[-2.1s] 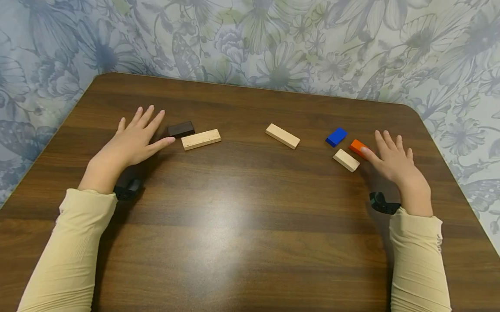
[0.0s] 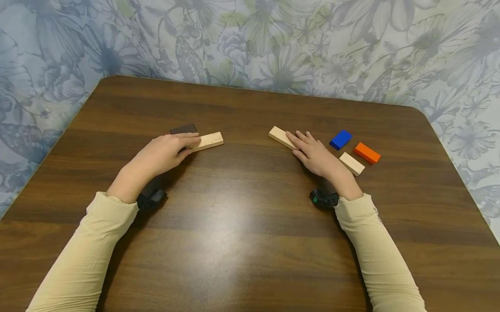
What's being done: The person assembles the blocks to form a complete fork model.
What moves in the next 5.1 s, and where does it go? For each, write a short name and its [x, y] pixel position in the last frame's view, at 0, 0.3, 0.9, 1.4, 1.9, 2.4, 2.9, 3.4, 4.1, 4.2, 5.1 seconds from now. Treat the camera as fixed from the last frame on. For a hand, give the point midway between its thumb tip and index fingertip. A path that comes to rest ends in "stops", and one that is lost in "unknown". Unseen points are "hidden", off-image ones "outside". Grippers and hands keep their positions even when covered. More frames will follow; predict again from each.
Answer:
long plain wooden block: [205, 142] [205, 142] [205, 142] [204, 143] [205, 146] [206, 146] [207, 146] [206, 147] [214, 147] [216, 148] [249, 158]
left hand: [190, 147] [189, 147] [187, 146] [187, 147] [187, 147] [188, 146] [187, 146] [187, 146] [194, 148] [196, 148] [229, 156]

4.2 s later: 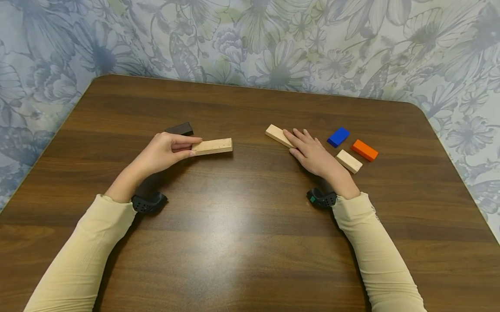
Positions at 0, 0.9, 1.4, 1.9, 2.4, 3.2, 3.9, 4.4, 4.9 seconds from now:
long plain wooden block: [212, 146] [245, 157] [258, 160] [258, 169] [258, 173] [274, 180] [278, 182] [277, 183] [273, 182]
left hand: [192, 147] [225, 154] [239, 156] [241, 160] [238, 158] [270, 173] [275, 178] stops

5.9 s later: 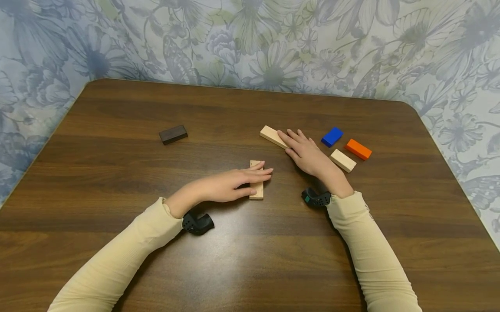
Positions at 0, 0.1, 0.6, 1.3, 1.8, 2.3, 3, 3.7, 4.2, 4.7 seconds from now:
long plain wooden block: [277, 138] [277, 138] [277, 138] [279, 139] [271, 143] [263, 147] [261, 151] stops
left hand: [259, 183] [259, 182] [249, 173] [248, 176] stops

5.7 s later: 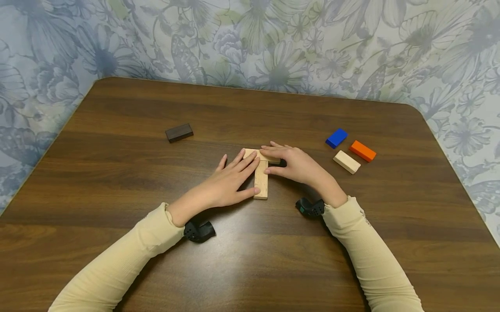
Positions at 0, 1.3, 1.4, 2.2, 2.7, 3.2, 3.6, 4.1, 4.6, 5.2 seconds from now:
short plain wooden block: [347, 162] [347, 162] [347, 162] [346, 158] [344, 159] [341, 159] [341, 160] [336, 160] [334, 160] [330, 160]
right hand: [256, 161] [332, 147] [338, 151] [334, 157] [337, 161] [334, 160] [334, 162] [330, 162] [327, 160] [321, 161]

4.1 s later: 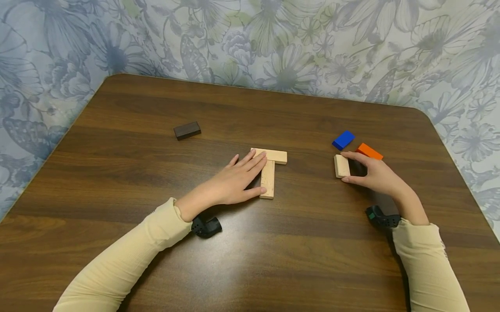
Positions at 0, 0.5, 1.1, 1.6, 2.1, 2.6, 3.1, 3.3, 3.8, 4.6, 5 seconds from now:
short plain wooden block: [341, 166] [340, 166] [336, 167] [326, 167] [307, 170] [291, 183] [285, 193] [284, 197] [281, 201] [277, 208] [276, 215]
right hand: [336, 167] [332, 166] [327, 167] [317, 167] [300, 171] [284, 182] [276, 193] [274, 195] [271, 200] [268, 207] [268, 213]

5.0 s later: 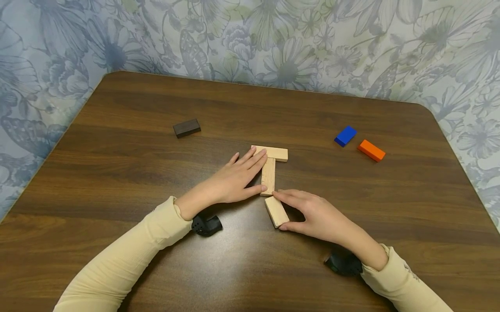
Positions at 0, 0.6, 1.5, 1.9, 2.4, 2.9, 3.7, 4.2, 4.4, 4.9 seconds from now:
right hand: [269, 209] [267, 208] [262, 201] unknown

